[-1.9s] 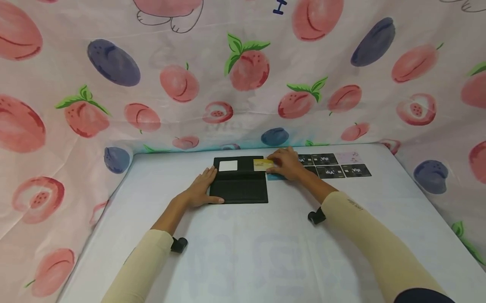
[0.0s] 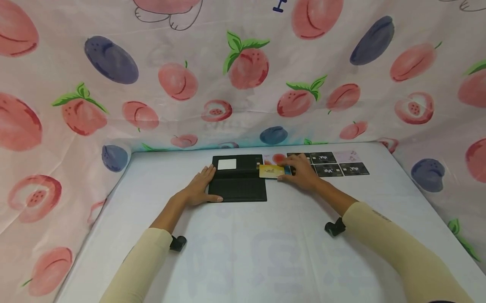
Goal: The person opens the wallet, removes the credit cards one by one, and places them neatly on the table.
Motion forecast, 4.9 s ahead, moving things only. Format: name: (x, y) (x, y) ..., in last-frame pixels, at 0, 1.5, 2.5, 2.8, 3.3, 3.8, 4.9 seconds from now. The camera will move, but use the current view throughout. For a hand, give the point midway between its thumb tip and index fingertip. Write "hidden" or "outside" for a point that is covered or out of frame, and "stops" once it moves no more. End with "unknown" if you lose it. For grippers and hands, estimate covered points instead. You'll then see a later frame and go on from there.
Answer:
yellow card: (272, 172) (281, 183) stops
right hand: (278, 172) (288, 183) stops

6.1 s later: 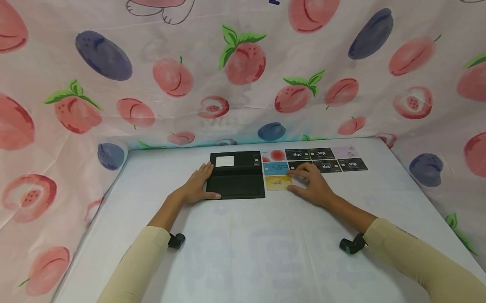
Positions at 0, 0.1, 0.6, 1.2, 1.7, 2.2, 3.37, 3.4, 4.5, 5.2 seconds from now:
right hand: (288, 181) (289, 180) (290, 175) (284, 171) (278, 166) (271, 163) (260, 158) stops

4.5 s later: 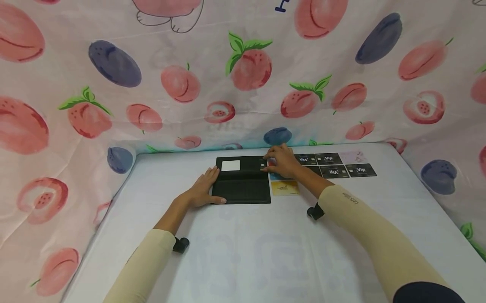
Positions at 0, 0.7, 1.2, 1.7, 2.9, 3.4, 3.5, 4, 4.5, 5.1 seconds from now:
black VIP card: (257, 165) (257, 165) (258, 165) (261, 164) (264, 164) (266, 163) (266, 163) (267, 163) (272, 163) (274, 162)
right hand: (264, 164) (264, 164) (264, 165) (267, 164) (270, 164) (275, 161) (273, 161) (274, 162) (279, 162) (282, 162)

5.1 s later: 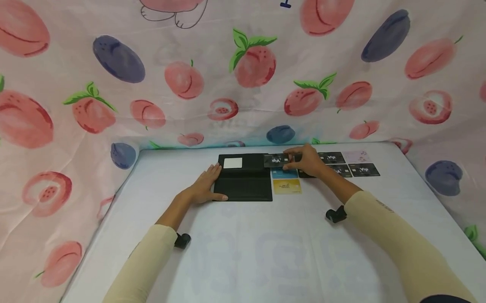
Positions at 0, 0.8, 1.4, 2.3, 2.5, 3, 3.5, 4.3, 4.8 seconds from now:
black VIP card: (276, 161) (285, 166) (293, 170) (301, 175) (303, 177) (306, 181) (312, 185) (314, 187) (315, 187)
right hand: (284, 160) (294, 167) (301, 171) (309, 175) (312, 177) (315, 182) (320, 184) (322, 186) (323, 187)

